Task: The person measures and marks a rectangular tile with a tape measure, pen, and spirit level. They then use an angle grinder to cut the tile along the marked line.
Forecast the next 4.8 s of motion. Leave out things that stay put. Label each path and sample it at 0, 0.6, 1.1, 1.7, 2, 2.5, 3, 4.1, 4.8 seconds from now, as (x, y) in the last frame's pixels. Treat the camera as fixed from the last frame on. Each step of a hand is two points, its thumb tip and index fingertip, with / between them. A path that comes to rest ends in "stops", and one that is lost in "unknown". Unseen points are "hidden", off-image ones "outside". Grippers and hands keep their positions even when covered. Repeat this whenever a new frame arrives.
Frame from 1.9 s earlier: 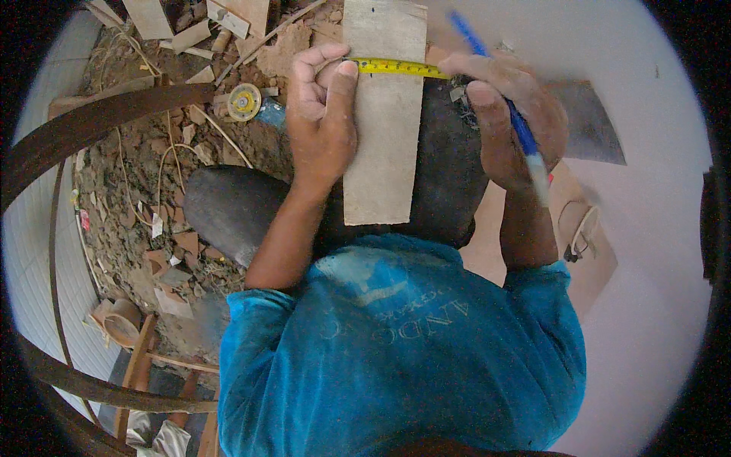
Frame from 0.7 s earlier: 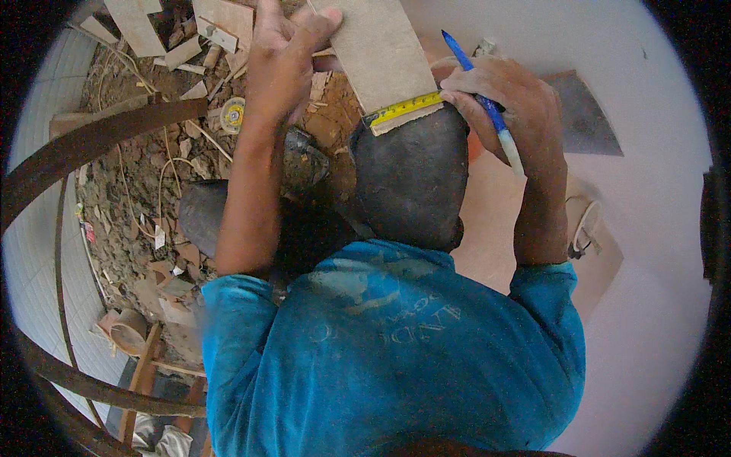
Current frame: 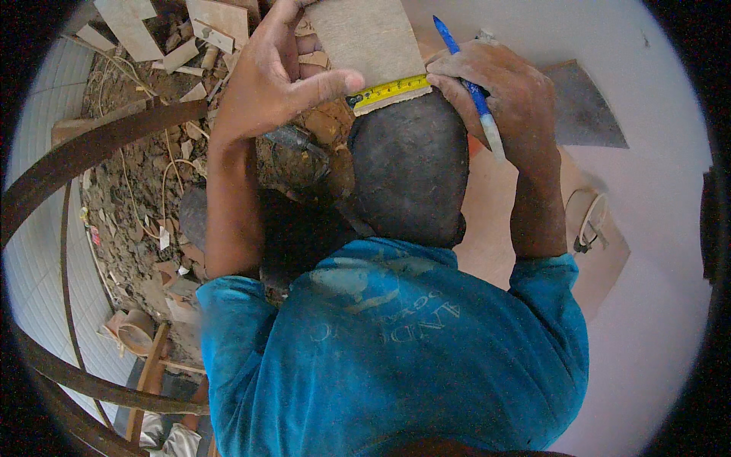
beige rectangular tile: (365, 32) (359, 33) (359, 34) (362, 36) (360, 38) (358, 38) (360, 39) outside (272, 7)
yellow tape measure: (405, 86) (396, 83) (396, 83) (385, 86) (394, 84) (392, 83) (394, 83) (462, 17) outside
blue pen with white end: (473, 88) (461, 89) (462, 94) (477, 134) (457, 136) (453, 133) (453, 134) (520, 59) (514, 50)
left hand: (365, 73)/outside (341, 99)/outside (350, 95)/outside (348, 91)/outside (350, 88)/outside (355, 93)/outside (356, 88)/outside (316, 36)/outside (269, 5)/(207, 20)
right hand: (438, 83)/(440, 65) (429, 84)/(431, 64) (431, 88)/(434, 70) (434, 122)/(429, 95) (420, 119)/(407, 108) (410, 123)/(401, 108) (414, 120)/(400, 107) (475, 24)/(477, 23) (471, 11)/(473, 10)

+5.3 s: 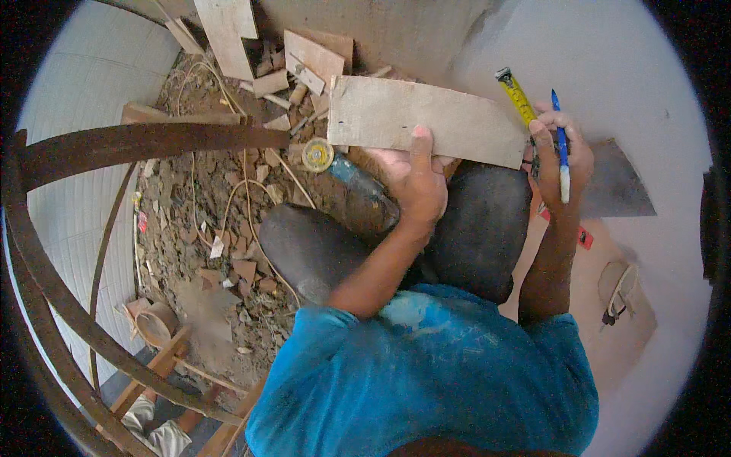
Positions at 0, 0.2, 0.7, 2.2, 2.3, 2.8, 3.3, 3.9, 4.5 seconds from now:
beige rectangular tile: (432, 120) (433, 134) (418, 139) (433, 129) (433, 128) (448, 132) (449, 136) (435, 131) (438, 127)
yellow tape measure: (525, 110) (518, 118) (539, 94) (420, 150) (419, 149) (436, 149) (446, 152) (457, 151) (427, 151)
blue pen with white end: (562, 146) (557, 148) (584, 141) (472, 159) (470, 159) (495, 163) (513, 174) (536, 176) (473, 186)
left hand: (422, 127)/(384, 115) (416, 157)/(396, 138) (387, 159)/(315, 142) (382, 155)/(376, 120) (369, 155)/(374, 121) (362, 149)/(376, 123) (361, 151)/(376, 122) (345, 140)/(364, 113) (348, 141)/(359, 113)
right hand: (535, 124)/(537, 122) (531, 130)/(534, 129) (558, 110)/(563, 106) (446, 148)/(453, 135) (444, 149)/(451, 135) (473, 150)/(480, 140) (491, 156)/(497, 147) (519, 158)/(522, 152) (436, 172)/(437, 158)

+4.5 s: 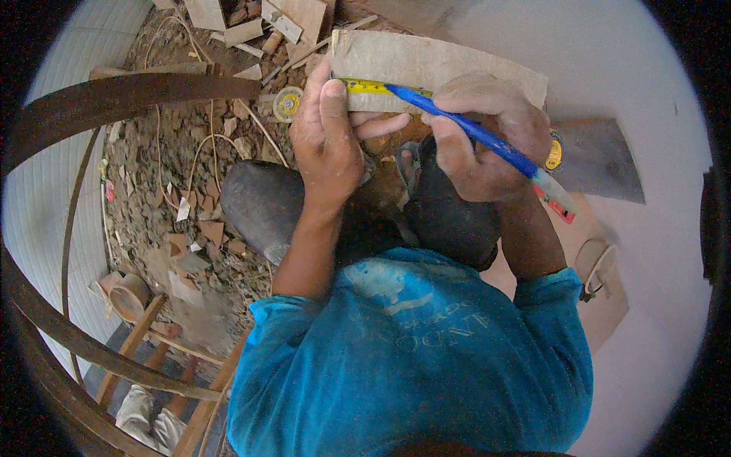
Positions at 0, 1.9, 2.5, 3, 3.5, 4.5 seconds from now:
beige rectangular tile: (440, 69) (445, 70) (442, 67) (418, 90) (408, 102) (387, 104)
yellow tape measure: (425, 94) (482, 100) (469, 90) (455, 103) (436, 108) (419, 105)
blue pen with white end: (482, 137) (580, 151) (551, 128) (563, 128) (555, 121) (548, 122)
left hand: (331, 75)/(345, 48) (339, 64)/(341, 32) (338, 68)/(324, 22) (304, 100)/(285, 65) (304, 117)/(297, 85) (276, 123)/(291, 104)
right hand: (437, 116)/(441, 100) (523, 119)/(544, 100) (524, 112)/(530, 106) (538, 116)/(540, 108) (530, 112)/(533, 100) (522, 109)/(524, 99)

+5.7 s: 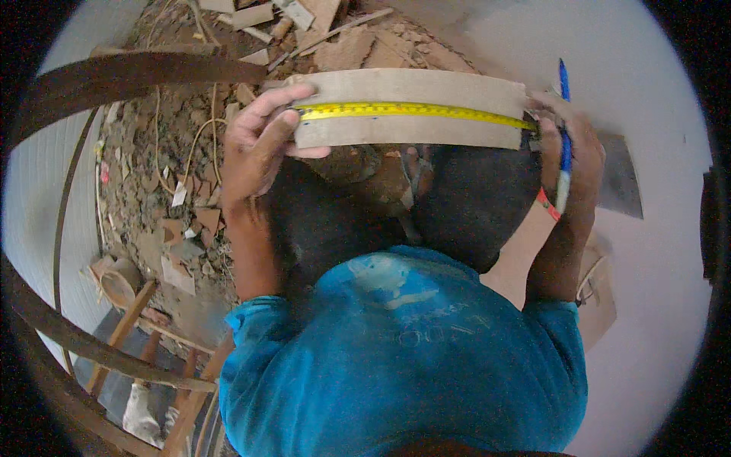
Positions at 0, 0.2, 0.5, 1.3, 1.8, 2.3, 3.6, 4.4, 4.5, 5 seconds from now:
beige rectangular tile: (409, 105) (410, 109) (410, 98) (402, 94) (403, 93) (401, 92) (400, 92) (404, 101) (403, 109) (408, 109)
yellow tape measure: (445, 111) (456, 115) (554, 150) (545, 151) (546, 151) (543, 148) (544, 148) (546, 147) (427, 111) (441, 111)
blue pen with white end: (565, 139) (576, 155) (446, 158) (416, 149) (413, 149) (408, 147) (410, 149) (435, 159) (534, 142) (549, 139)
left hand: (293, 112)/(307, 91) (301, 113)/(316, 90) (303, 114)/(320, 89) (298, 115)/(324, 91) (300, 114)/(322, 90) (299, 113)/(321, 88) (298, 112)/(320, 86) (298, 117)/(310, 75) (298, 118)/(310, 76) (290, 115)/(301, 75)
right hand: (546, 117)/(541, 96) (562, 146)/(545, 94) (409, 153)/(414, 135) (369, 141)/(375, 132) (361, 147)/(370, 138) (356, 145)/(366, 135) (365, 137)/(369, 129) (401, 146)/(400, 135) (471, 132)/(466, 115) (526, 123)/(532, 112)

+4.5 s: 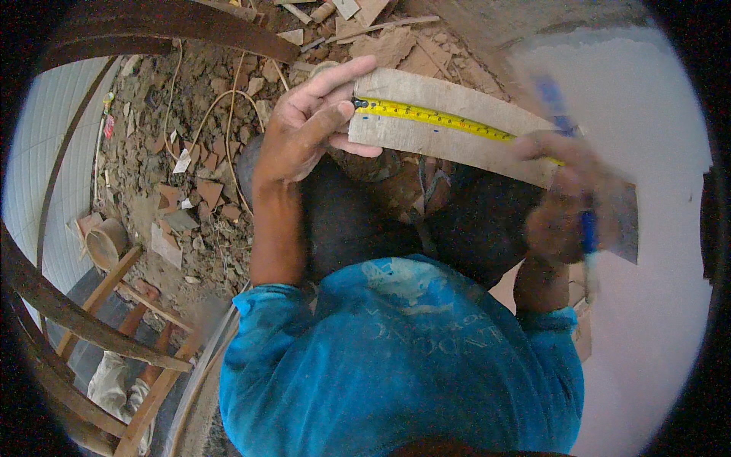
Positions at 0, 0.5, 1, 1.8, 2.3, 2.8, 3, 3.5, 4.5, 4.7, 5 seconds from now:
beige rectangular tile: (457, 121) (457, 122) (450, 123) (458, 141) (462, 157) (462, 157) (462, 157) (463, 158) (461, 158) (410, 89) (442, 49)
yellow tape measure: (480, 129) (487, 131) (493, 126) (587, 162) (581, 171) (580, 171) (583, 172) (585, 173) (584, 172) (573, 158) (540, 156)
blue pen with white end: (580, 183) (577, 178) (577, 176) (617, 244) (617, 242) (617, 240) (619, 240) (620, 240) (620, 240) (612, 231) (592, 213)
left hand: (351, 105)/(366, 65) (341, 100)/(355, 61) (352, 118)/(334, 57) (424, 194)/(417, 145) (429, 209)/(427, 155) (431, 209)/(426, 155) unknown
right hand: (528, 161)/(524, 144) (559, 159)/(566, 150) (561, 157)/(563, 152) (615, 222)/(614, 222) (613, 223)/(613, 223) (614, 220)/(615, 221) (615, 219)/(616, 219) (616, 219)/(618, 218) (615, 218)/(615, 217) (608, 210)/(607, 208) (581, 199)/(586, 198)

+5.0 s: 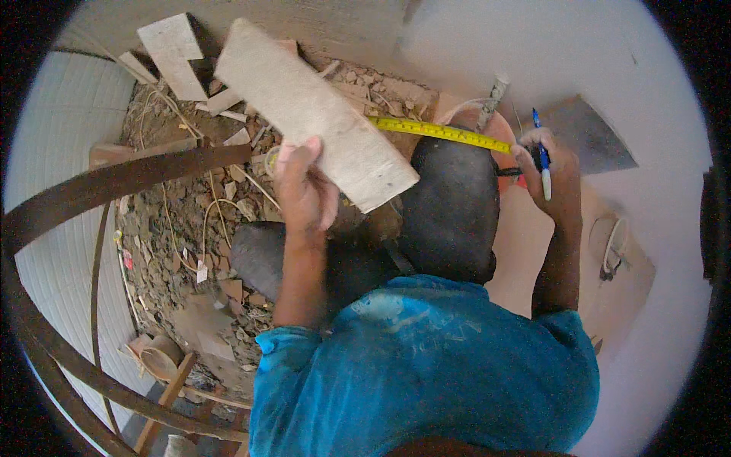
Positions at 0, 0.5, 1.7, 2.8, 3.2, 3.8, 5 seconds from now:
beige rectangular tile: (311, 114) (338, 85) (235, 130) (247, 100) (244, 110) (220, 114) (212, 121)
yellow tape measure: (463, 136) (500, 143) (507, 209) hidden hidden hidden hidden
blue pen with white end: (543, 154) (538, 157) (545, 206) (619, 286) (662, 272) (587, 126) (379, 168)
red spirit level: (521, 181) (521, 181) (538, 191) (621, 271) (682, 251) outside (239, 169)
left hand: (311, 140)/(309, 108) (333, 110)/(336, 81) (234, 151)/(230, 137) (237, 108)/(234, 95) (228, 114)/(224, 98) (216, 124)/(200, 111) (173, 169)/(183, 137)
right hand: (523, 150)/(528, 145) (514, 162)/(529, 135) (539, 182)/(551, 191) (631, 259)/(638, 273) (676, 246)/(688, 259) unknown

